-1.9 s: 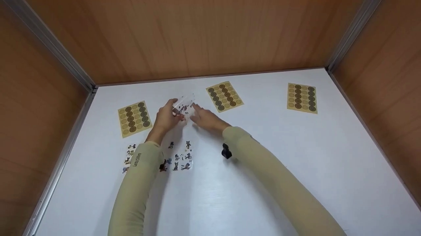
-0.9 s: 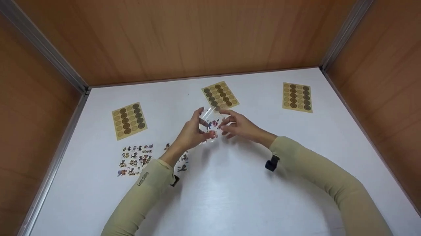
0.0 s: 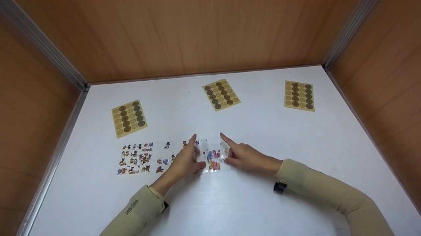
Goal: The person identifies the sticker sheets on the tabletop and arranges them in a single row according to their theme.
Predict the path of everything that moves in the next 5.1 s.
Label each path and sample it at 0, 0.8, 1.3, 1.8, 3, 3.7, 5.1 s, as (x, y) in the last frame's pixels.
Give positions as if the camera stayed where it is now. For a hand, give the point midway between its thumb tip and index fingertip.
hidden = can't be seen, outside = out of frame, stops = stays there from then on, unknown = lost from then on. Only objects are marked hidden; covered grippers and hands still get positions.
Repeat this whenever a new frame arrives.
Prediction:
clear sticker sheet with red and blue characters: (210, 156) (211, 154) (212, 153) (210, 154) (201, 145) stops
left hand: (197, 149) (193, 146) (193, 146) (192, 147) (133, 117) (121, 117) (130, 121)
right hand: (220, 147) (217, 149) (217, 150) (216, 150) (180, 106) (150, 117) (147, 124)

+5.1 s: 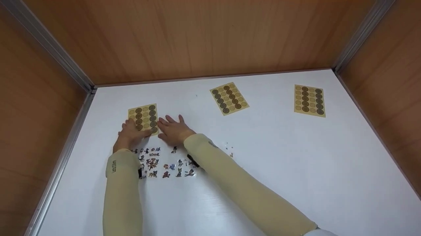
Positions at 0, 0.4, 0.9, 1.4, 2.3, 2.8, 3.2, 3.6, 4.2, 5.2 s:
tan sheet of round stickers: (143, 121) (145, 121) (145, 121) (147, 120) (150, 118) (157, 110) (184, 101) (218, 100) (248, 117) (260, 151)
left hand: (137, 124) (139, 124) (140, 125) (140, 123) (142, 123) (152, 116) (178, 108) (206, 104) (229, 113) (241, 144)

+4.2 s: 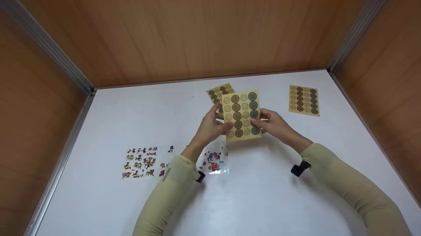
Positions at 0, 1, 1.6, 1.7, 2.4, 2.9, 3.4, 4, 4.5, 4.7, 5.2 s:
tan sheet of round stickers: (241, 116) (254, 149) (252, 150) (252, 150) stops
left hand: (224, 113) (236, 143) (234, 143) (234, 143) (233, 145) (234, 145) (235, 146) (237, 148) (240, 152) (240, 153) (242, 144)
right hand: (247, 117) (259, 141) (257, 143) (256, 143) (254, 146) (253, 147) (253, 148) (254, 148) (254, 147) (253, 148) (254, 130)

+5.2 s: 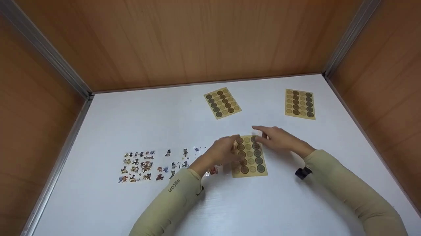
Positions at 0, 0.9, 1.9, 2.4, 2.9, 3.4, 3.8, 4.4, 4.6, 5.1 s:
left hand: (239, 147) (213, 103) (216, 107) unknown
right hand: (251, 133) (233, 103) (226, 108) stops

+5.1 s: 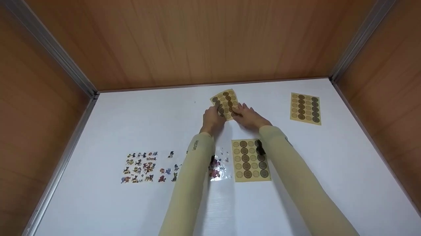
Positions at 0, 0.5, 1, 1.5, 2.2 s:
tan sheet of round stickers: (226, 105) (226, 104) (226, 104) (227, 103) (232, 98)
left hand: (220, 114) (219, 112) (217, 106) (219, 107) (223, 103)
right hand: (230, 112) (230, 113) (230, 112) (230, 113) (242, 98)

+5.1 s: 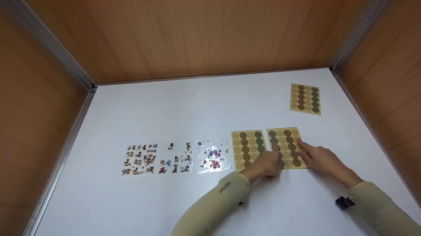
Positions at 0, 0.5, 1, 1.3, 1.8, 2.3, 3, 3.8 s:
left hand: (275, 153) (275, 154) (276, 154) (275, 154) (275, 155) (276, 157) (290, 147) (294, 108)
right hand: (295, 146) (295, 146) (294, 147) (294, 147) (295, 147) (296, 146) (304, 136) (319, 94)

